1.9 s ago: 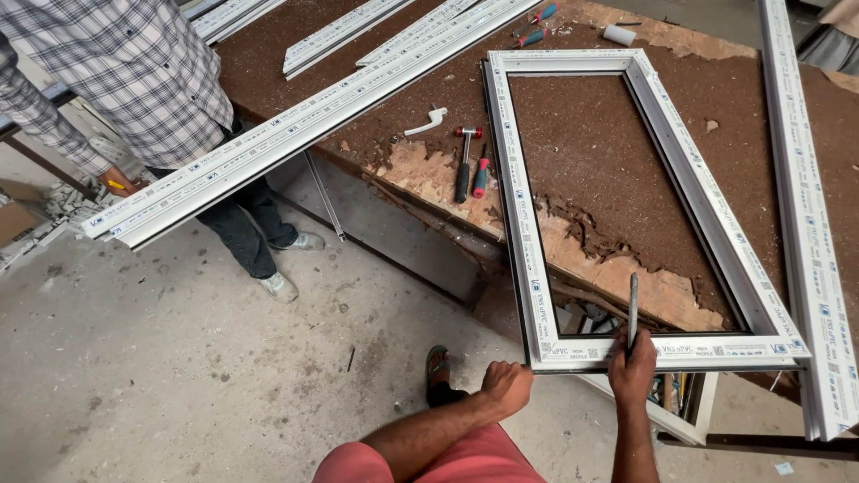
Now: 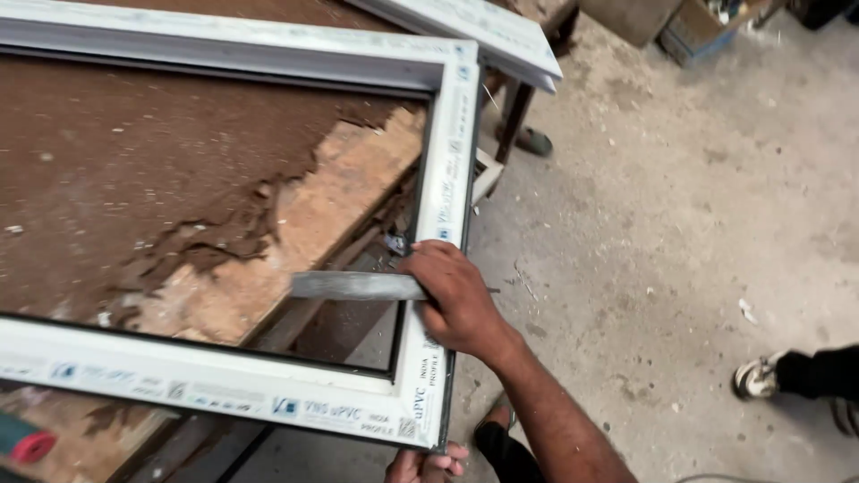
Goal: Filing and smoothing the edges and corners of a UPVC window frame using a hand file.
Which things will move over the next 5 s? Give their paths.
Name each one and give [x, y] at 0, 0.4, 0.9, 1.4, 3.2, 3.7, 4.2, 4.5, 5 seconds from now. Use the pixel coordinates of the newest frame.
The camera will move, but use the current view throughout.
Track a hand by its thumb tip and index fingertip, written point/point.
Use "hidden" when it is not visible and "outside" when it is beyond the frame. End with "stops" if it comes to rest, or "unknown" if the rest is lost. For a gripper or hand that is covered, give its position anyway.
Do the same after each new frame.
white uPVC window frame: [174, 215] [55, 201] [93, 215] [100, 232] [86, 196] [90, 207] [36, 224] [19, 230] [3, 272]
flat metal hand file: [376, 286] [375, 288] [374, 281] [371, 260] [664, 9] [482, 240] [373, 268] [365, 268] [338, 345]
small dark flat blade: hidden hidden hidden hidden hidden hidden hidden [290, 455] [275, 364]
left hand: [439, 459]/[442, 456] [434, 429]/[441, 425] [446, 444]/[450, 471] [442, 464]/[444, 464] [406, 432]/[421, 431] [418, 439]/[438, 453] outside outside [237, 467]/[238, 469]
right hand: [427, 298]/[404, 277] [419, 303]/[394, 279] [421, 315]/[418, 308] [418, 292]/[409, 286] [579, 27]/outside [508, 275]/[488, 264] [415, 299]/[396, 246] [408, 316]/[388, 258] [387, 406]/[368, 365]

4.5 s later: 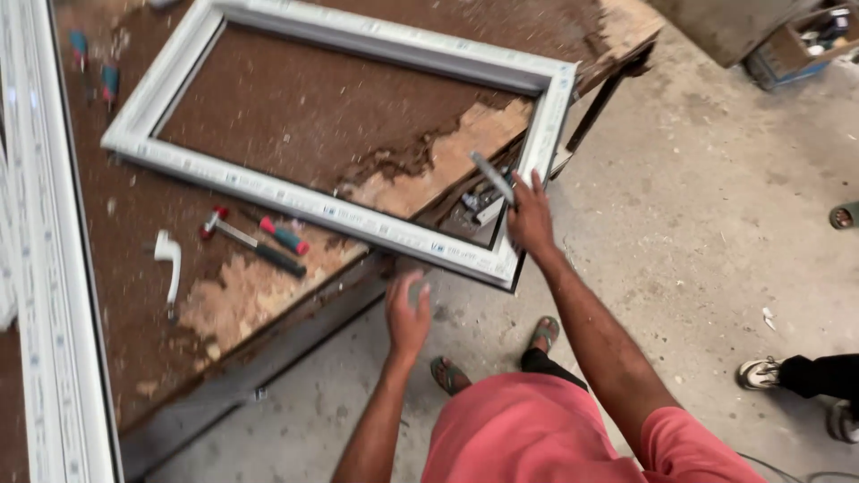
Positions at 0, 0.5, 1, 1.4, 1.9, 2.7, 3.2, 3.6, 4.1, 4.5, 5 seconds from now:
white uPVC window frame: [349, 131] [342, 149] [340, 146] [359, 152] [370, 112] [359, 129] [384, 143] [398, 148] [367, 112] [374, 74] [408, 62]
flat metal hand file: [497, 181] [475, 219] [439, 224] [439, 222] [495, 214] [507, 65] [538, 93] [566, 117] [605, 152] [577, 278] [563, 266]
small dark flat blade: [416, 293] [422, 234] [331, 223] hidden hidden hidden [166, 186] [166, 186] [166, 186] [166, 186] hidden
left hand: [429, 291]/[421, 279] [432, 254]/[429, 257] [324, 224]/[305, 224] [282, 261]/[268, 230] [473, 248]/[463, 226] [486, 235]/[461, 225] [487, 257]/[461, 246] [452, 272]/[426, 265] [441, 248]/[421, 225] [462, 228]/[452, 194] [564, 150]/[565, 134]
right hand: [514, 210]/[510, 178] [495, 254]/[489, 231] [458, 252]/[452, 244] [461, 252]/[451, 237] [491, 240]/[488, 212] [533, 93]/[530, 87] unknown

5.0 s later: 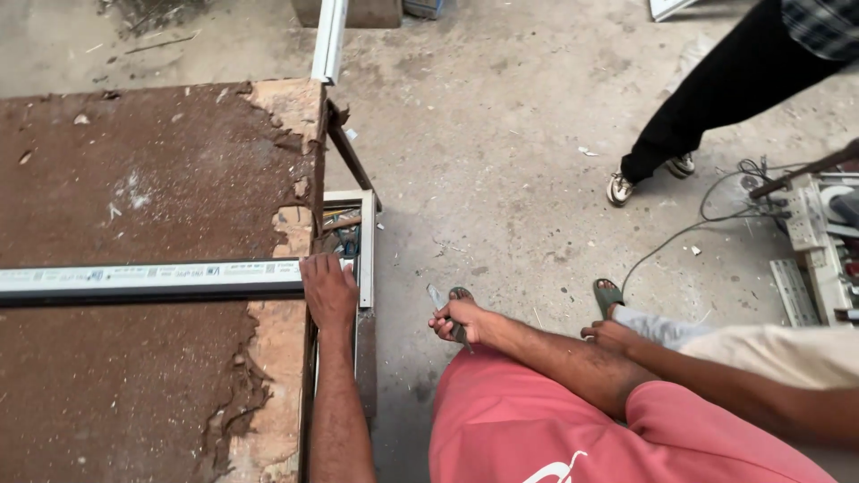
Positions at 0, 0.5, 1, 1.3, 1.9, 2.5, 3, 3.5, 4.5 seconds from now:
white uPVC window frame: [134, 376] [266, 309] [289, 294] [295, 290] hidden hidden hidden [100, 392] [101, 379]
flat metal hand file: [448, 317] [452, 318] [470, 324] [471, 317] [494, 275] [503, 276] [504, 305] [504, 301] [515, 304]
right hand: [435, 313]/[435, 314] [439, 315]/[437, 318] [457, 322]/[455, 327] [461, 314]/[461, 318] [482, 272]/[483, 275] [492, 271]/[494, 272] [488, 299]/[488, 302] [491, 296]/[488, 293] [505, 301]/[502, 304]

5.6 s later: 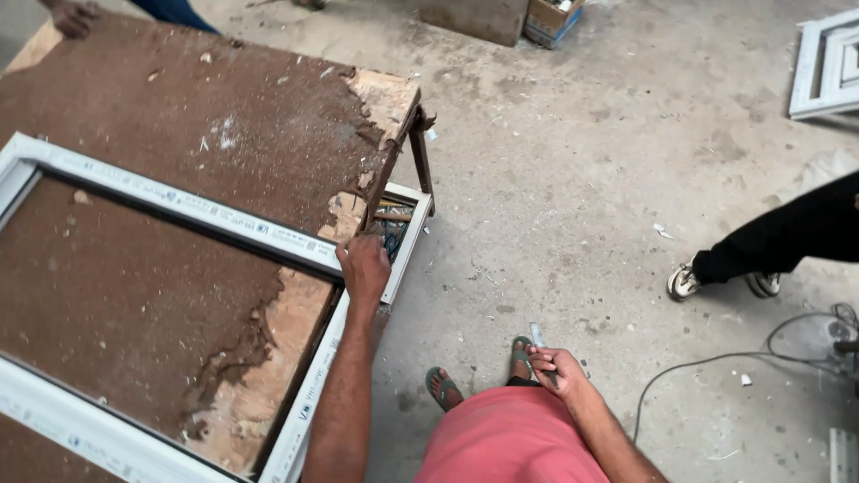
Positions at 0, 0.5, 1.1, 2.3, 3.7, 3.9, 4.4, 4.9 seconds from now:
white uPVC window frame: [148, 329] [195, 336] [289, 321] [316, 238] [235, 255] [242, 245] [298, 316] [309, 296]
flat metal hand file: [545, 356] [560, 316] [552, 295] [546, 234] [417, 239] [409, 246] [407, 254] [406, 261]
left hand: [383, 251]/[382, 242] [365, 271]/[357, 258] [385, 269]/[381, 266] [399, 239]/[377, 234] [340, 242]/[327, 260] [336, 244]/[325, 261] [332, 252]/[314, 275] [345, 243]/[324, 266]
right hand: [538, 348]/[534, 347] [556, 315]/[553, 315] [549, 302]/[548, 305] [555, 271]/[552, 241] [442, 247]/[424, 243] [437, 258]/[420, 251] [434, 267]/[421, 260] [430, 268]/[414, 261]

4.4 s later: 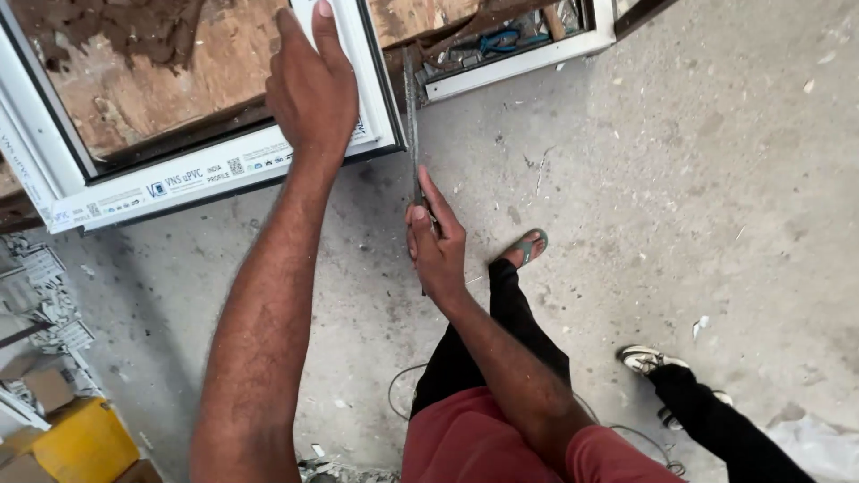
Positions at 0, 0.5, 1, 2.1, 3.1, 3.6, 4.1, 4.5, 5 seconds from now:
white uPVC window frame: [181, 67] [206, 63] [230, 63] [233, 89] [253, 75] [238, 74] [243, 59] [239, 71] [231, 61]
flat metal hand file: [415, 148] [390, 168] [385, 145] [382, 111] [387, 132] [386, 111] [389, 144] [391, 138] [379, 125]
left hand: [320, 17]/[282, 12] [350, 31]/[297, 22] [350, 37]/[279, 23] [328, 53]/[292, 33] [323, 27]/[290, 3] [334, 50]/[290, 29] [332, 26]/[296, 10] [319, 24]/[294, 17] [308, 26]/[278, 8]
right hand: [416, 210]/[426, 171] [399, 217]/[401, 178] [403, 254]/[407, 216] [390, 195]/[392, 154] [392, 210]/[399, 167] [391, 195]/[397, 152] [390, 209]/[395, 167] stops

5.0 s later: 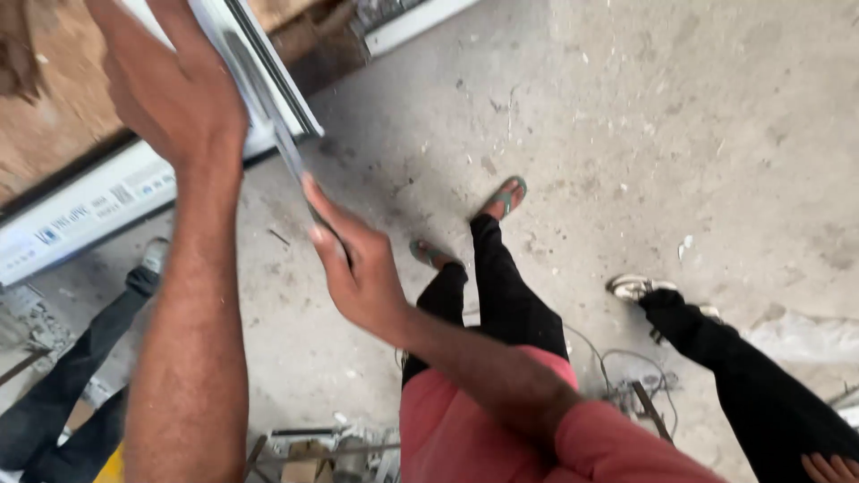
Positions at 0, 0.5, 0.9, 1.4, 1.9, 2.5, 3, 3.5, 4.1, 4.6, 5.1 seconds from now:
white uPVC window frame: [87, 87] [91, 100] [101, 92] [111, 106] [100, 91] [94, 75] [91, 96] [79, 84] [29, 64] hidden hidden
flat metal hand file: [286, 141] [265, 99] [275, 132] [292, 126] [284, 140] [276, 113] [270, 91] [289, 122] [411, 152] [543, 213] [485, 213]
left hand: [174, 27]/[132, 7] [177, 16]/[148, 2] [175, 49]/outside [206, 32]/[177, 31] [208, 23]/[149, 1] [161, 14]/outside [178, 18]/outside outside outside unknown
right hand: [317, 231]/[313, 184] [311, 234]/[313, 186] [324, 244]/[327, 199] [301, 197]/[303, 145] [299, 208]/[300, 155] [291, 198]/[294, 139] [282, 183]/[290, 124] [305, 216]/[310, 156] [431, 236]/[437, 185] [519, 242]/[544, 207] [460, 243]/[482, 210]

